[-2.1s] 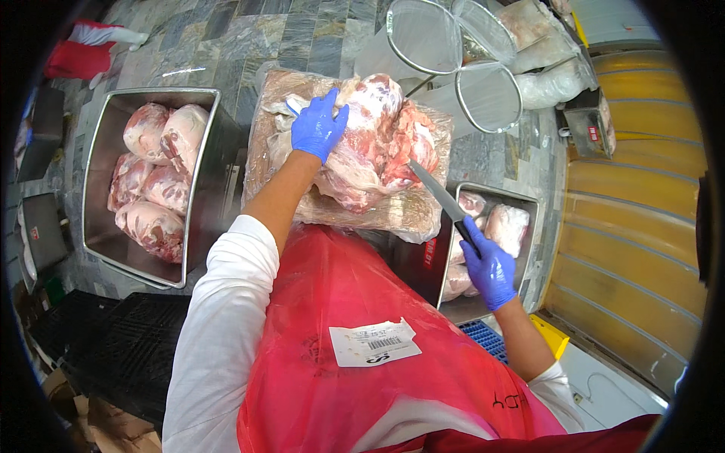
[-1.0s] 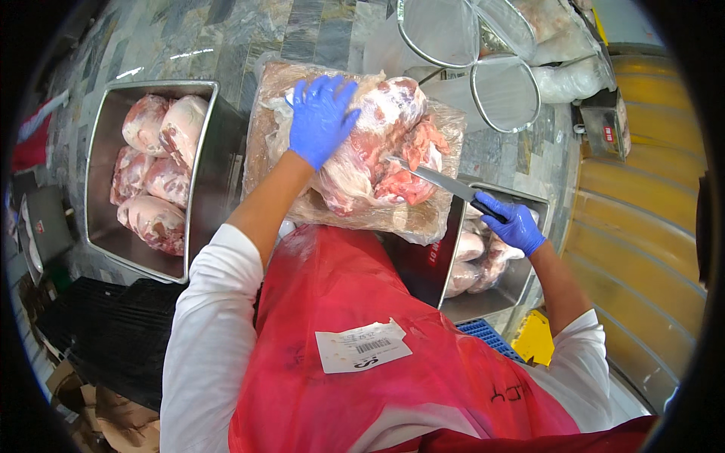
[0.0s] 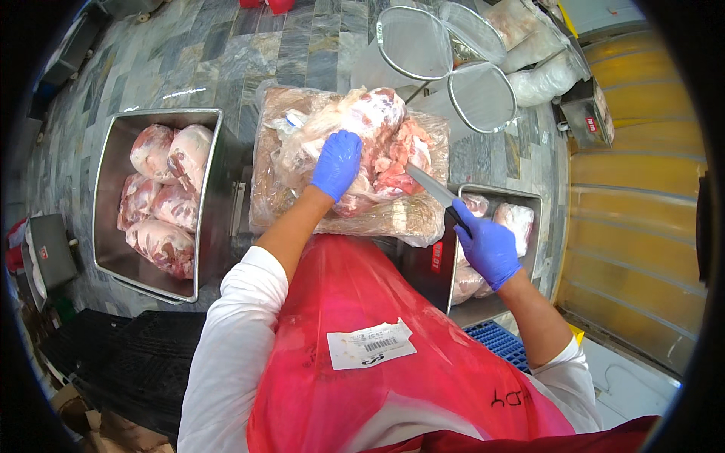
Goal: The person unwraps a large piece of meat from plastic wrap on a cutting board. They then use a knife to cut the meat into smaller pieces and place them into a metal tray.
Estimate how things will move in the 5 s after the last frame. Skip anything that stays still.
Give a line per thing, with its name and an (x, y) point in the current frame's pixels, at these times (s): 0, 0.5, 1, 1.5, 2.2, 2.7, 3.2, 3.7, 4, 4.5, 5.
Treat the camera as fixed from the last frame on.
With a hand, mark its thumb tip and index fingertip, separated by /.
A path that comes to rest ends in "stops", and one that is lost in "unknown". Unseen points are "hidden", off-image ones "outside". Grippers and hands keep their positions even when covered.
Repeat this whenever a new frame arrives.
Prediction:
black-handled knife: (442, 196) (418, 203) (428, 221) (427, 222) (425, 222) (428, 229) (431, 231) stops
crumpled clear plastic wrap: (294, 142) (292, 143) (297, 141) (295, 141) (292, 161) (288, 141) stops
left hand: (358, 146)/(354, 146) (344, 131)/(345, 133) (361, 137)/(365, 133) (381, 150)/(382, 143) (324, 111)/(323, 112) (380, 144)/(381, 142) (386, 142)/(378, 141) (385, 148)/(382, 145) (382, 148)/(381, 145) (362, 143)/(357, 142) (371, 145)/(371, 140)
right hand: (458, 230)/(457, 204) (427, 242)/(435, 220) (436, 261)/(445, 238) (435, 266)/(445, 243) (430, 260)/(441, 238) (433, 273)/(444, 250) stops

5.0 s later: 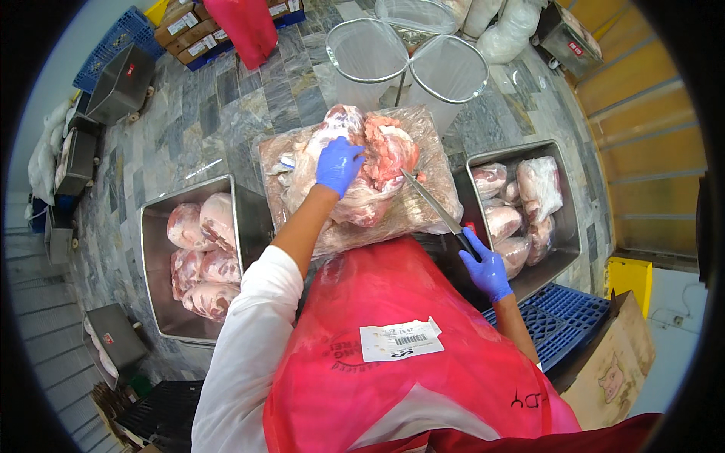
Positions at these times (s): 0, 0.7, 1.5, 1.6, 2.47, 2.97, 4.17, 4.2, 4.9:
black-handled knife: (445, 216) (444, 218) (446, 217) (443, 216) (444, 216) (427, 200) (392, 142) (392, 142) (408, 175)
large piece of raw meat: (356, 165) (354, 165) (358, 165) (356, 165) (355, 162) (358, 165) (374, 167) (374, 168) (368, 166)
left hand: (359, 156)/(358, 152) (370, 156)/(366, 155) (372, 158)/(371, 156) (372, 157)/(371, 156) (374, 178)/(374, 172) (347, 163)/(338, 140) (341, 133)/(335, 118) (339, 133)/(333, 119) (335, 136)/(330, 121)
right hand: (462, 254)/(467, 229) (462, 258)/(467, 233) (463, 255)/(468, 228) (463, 257)/(468, 231) (464, 258)/(470, 232) (454, 235)/(450, 209) (414, 151)/(417, 148) (414, 148)/(417, 145) (428, 210)/(428, 184)

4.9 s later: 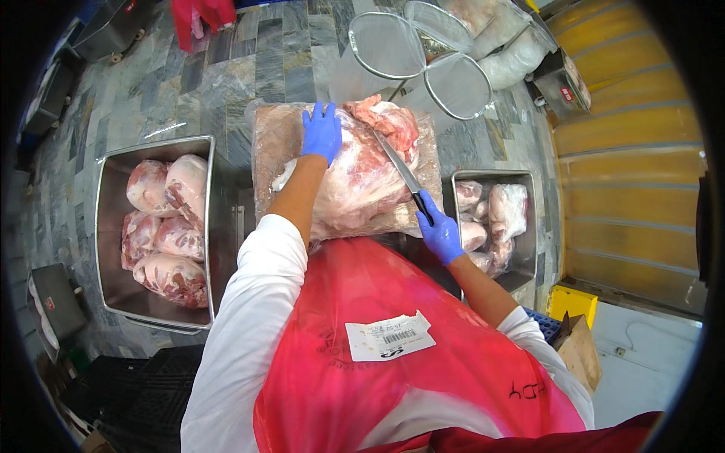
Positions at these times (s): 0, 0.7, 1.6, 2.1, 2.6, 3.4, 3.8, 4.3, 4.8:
black-handled knife: (407, 177) (425, 195) (429, 215) (419, 210) (423, 214) (437, 225) (432, 209) (437, 216) (433, 216)
crumpled clear plastic wrap: (284, 181) (284, 181) (284, 181) (292, 205) (300, 190) (291, 181) stops
left hand: (337, 121)/(336, 105) (341, 121)/(338, 118) (359, 128)/(348, 127) (294, 179)/(297, 165) (292, 179)/(287, 172) (369, 137)/(362, 136) (367, 142)/(364, 145) (346, 143)/(343, 142) (367, 143)/(362, 143)
right hand: (418, 214)/(424, 189) (438, 233)/(442, 207) (439, 256)/(445, 232) (434, 252)/(439, 226) (437, 256)/(442, 230) (447, 269)/(456, 243) (446, 251)/(453, 225) (448, 256)/(456, 232) (445, 259)/(452, 233)

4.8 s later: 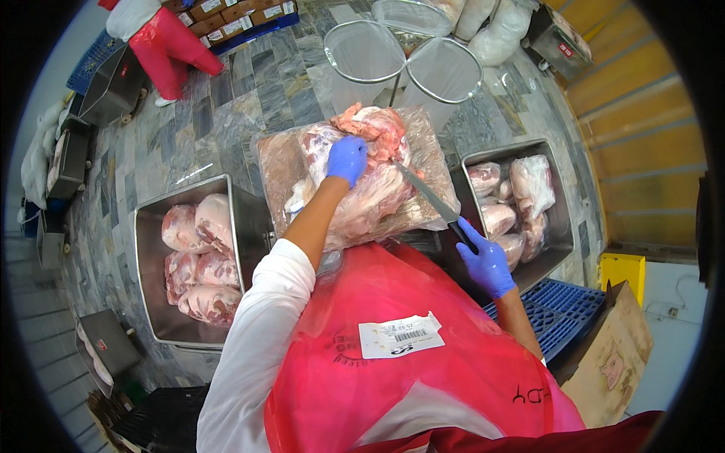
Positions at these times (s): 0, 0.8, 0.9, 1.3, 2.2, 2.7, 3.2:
black-handled knife: (438, 205) (434, 196) (441, 196) (436, 199) (440, 207) (432, 158) (417, 147)
crumpled clear plastic wrap: (299, 198) (300, 199) (303, 198) (313, 210) (306, 205) stops
left hand: (364, 149)/(360, 150) (284, 149)/(283, 147) (289, 171)/(286, 170) (324, 161)/(317, 157) (322, 145)/(294, 124) (380, 205)/(383, 175) (360, 158)/(346, 137)
right hand: (459, 247)/(462, 219) (460, 238)/(460, 208) (464, 237)/(464, 208) (460, 239)/(460, 211) (464, 248)/(465, 219) (473, 189)/(459, 161) (451, 149)/(445, 141)

